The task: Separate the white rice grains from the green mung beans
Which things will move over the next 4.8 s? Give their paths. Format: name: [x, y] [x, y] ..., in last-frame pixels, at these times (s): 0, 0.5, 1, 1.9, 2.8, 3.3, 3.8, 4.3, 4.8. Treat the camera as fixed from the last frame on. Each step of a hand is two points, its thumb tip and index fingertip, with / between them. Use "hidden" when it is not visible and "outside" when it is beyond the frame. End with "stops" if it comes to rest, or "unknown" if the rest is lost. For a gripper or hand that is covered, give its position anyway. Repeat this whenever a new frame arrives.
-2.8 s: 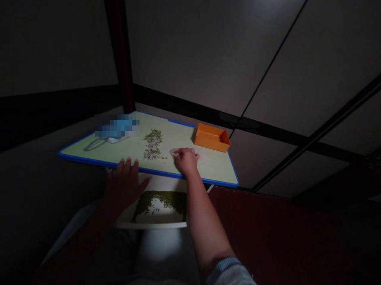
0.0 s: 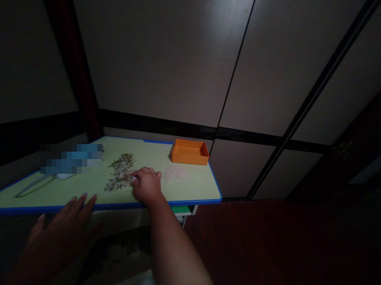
small clear pink plastic scraper: [133, 179] [110, 189] [113, 188] [136, 180] [128, 179] [128, 182] [130, 178] [131, 180] [146, 181]
left hand: [97, 218]/[94, 200] [99, 220]/[95, 202] [102, 221]/[93, 201] [101, 224]/[97, 202] [100, 225]/[96, 200] [104, 225]/[93, 199] stops
right hand: [134, 180]/[130, 177] [117, 189]/[110, 189] [121, 189]/[113, 189] [142, 179]/[140, 174] [134, 177]/[131, 176] [134, 180]/[131, 180] [135, 177]/[131, 177] [139, 179]/[135, 178] [154, 179]/[150, 176]

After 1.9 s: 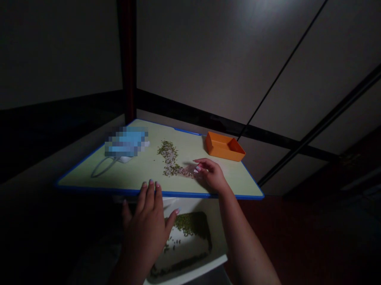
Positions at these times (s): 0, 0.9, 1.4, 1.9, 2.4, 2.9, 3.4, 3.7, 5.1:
small clear pink plastic scraper: [190, 169] [184, 166] [186, 170] [185, 166] [189, 169] [198, 170] [200, 172] [199, 173] [198, 175]
right hand: [197, 168]/[193, 163] [189, 165]/[187, 165] [191, 169]/[188, 168] [189, 166]/[186, 165] [196, 168]/[192, 166] [206, 169]/[201, 166] [206, 171]/[204, 169] stops

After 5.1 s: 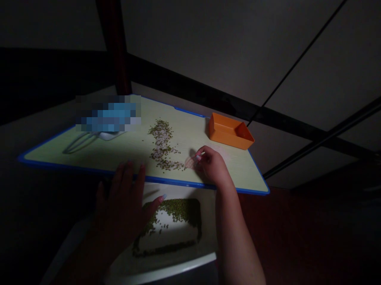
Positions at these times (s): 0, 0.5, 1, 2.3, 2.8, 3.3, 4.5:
small clear pink plastic scraper: [191, 162] [192, 163] [191, 165] [188, 165] [186, 166] [184, 167] [194, 162]
right hand: [199, 158]/[197, 158] [199, 160]/[197, 160] [199, 163]/[196, 161] [196, 162]/[193, 162] [194, 162]/[191, 163] [191, 162]/[188, 164] [203, 162]/[198, 160]

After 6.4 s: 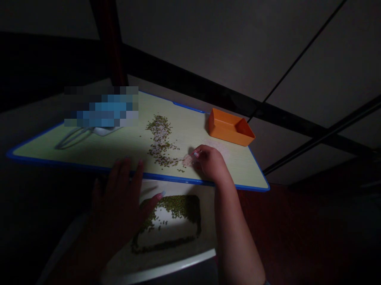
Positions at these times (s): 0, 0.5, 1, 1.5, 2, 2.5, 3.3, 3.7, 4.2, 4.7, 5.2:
small clear pink plastic scraper: hidden [192, 159] [188, 163] [184, 165] [183, 164] [179, 167] [180, 169] [177, 167] [164, 165] [185, 156] [199, 151]

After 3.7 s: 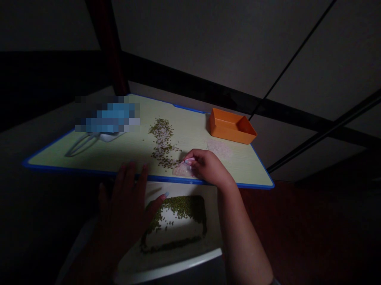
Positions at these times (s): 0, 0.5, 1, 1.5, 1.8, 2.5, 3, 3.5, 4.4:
small clear pink plastic scraper: [180, 169] [168, 167] [188, 157] [201, 151] [200, 152] [193, 155] stops
right hand: [188, 162]/[183, 165] [174, 162]/[172, 163] [196, 153]/[194, 154] [209, 149]/[207, 149] [206, 150]/[204, 151] [199, 153]/[198, 154] stops

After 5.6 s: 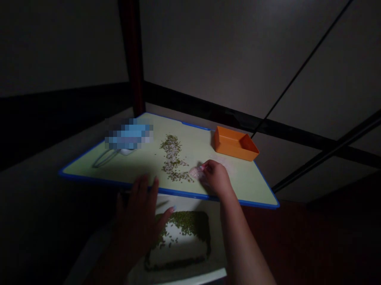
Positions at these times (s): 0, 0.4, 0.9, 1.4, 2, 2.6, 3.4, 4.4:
small clear pink plastic scraper: [196, 172] [195, 172] [197, 171] [197, 169] [203, 163] [194, 166] [198, 160] [195, 163]
left hand: [167, 206]/[156, 182] [166, 206]/[156, 181] [167, 206]/[157, 181] [166, 206]/[157, 181] [162, 208]/[154, 180] [135, 209]/[154, 180] [146, 220]/[155, 188] [155, 210]/[152, 184]
right hand: [204, 170]/[201, 169] [202, 169]/[199, 170] [203, 169]/[201, 170] [205, 167]/[204, 167] [207, 161]/[207, 163] [202, 163]/[198, 164] [209, 158]/[203, 159] [204, 159]/[199, 160]

